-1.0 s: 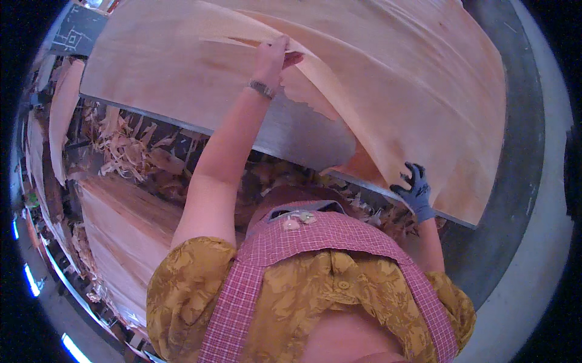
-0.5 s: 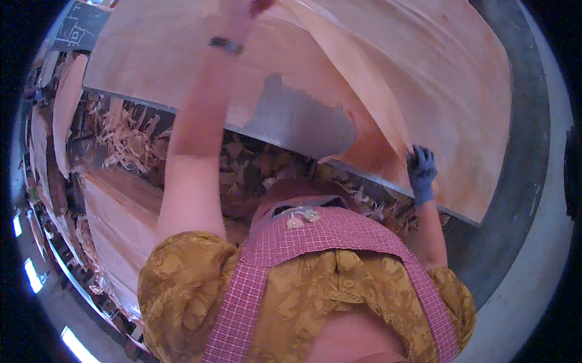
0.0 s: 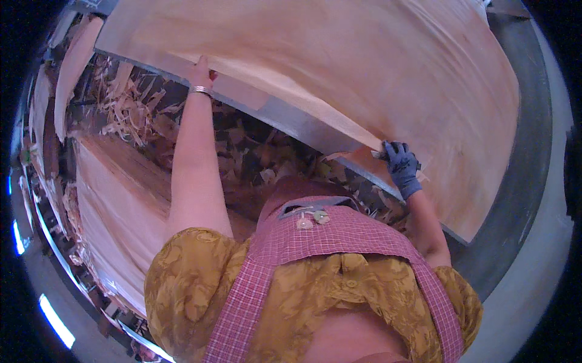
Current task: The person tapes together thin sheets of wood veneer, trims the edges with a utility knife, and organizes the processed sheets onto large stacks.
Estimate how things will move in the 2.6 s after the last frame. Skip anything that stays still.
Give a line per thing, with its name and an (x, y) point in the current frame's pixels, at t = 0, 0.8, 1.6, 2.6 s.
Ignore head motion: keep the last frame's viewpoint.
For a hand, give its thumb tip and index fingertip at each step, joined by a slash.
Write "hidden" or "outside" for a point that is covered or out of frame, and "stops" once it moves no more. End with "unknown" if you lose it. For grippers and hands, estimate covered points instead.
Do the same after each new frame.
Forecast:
large thin wood veneer sheet: (359, 73) (351, 95) (350, 95) (333, 51)
small utility knife: (379, 154) (378, 168) hidden (245, 83)
left hand: (206, 55)/(208, 60) (231, 74)/(227, 81) (225, 77)/(221, 90) (248, 94)/(214, 75)
right hand: (390, 158)/(386, 143) (383, 172)/(385, 157) (389, 164)/(409, 148) (259, 83)/(253, 78)

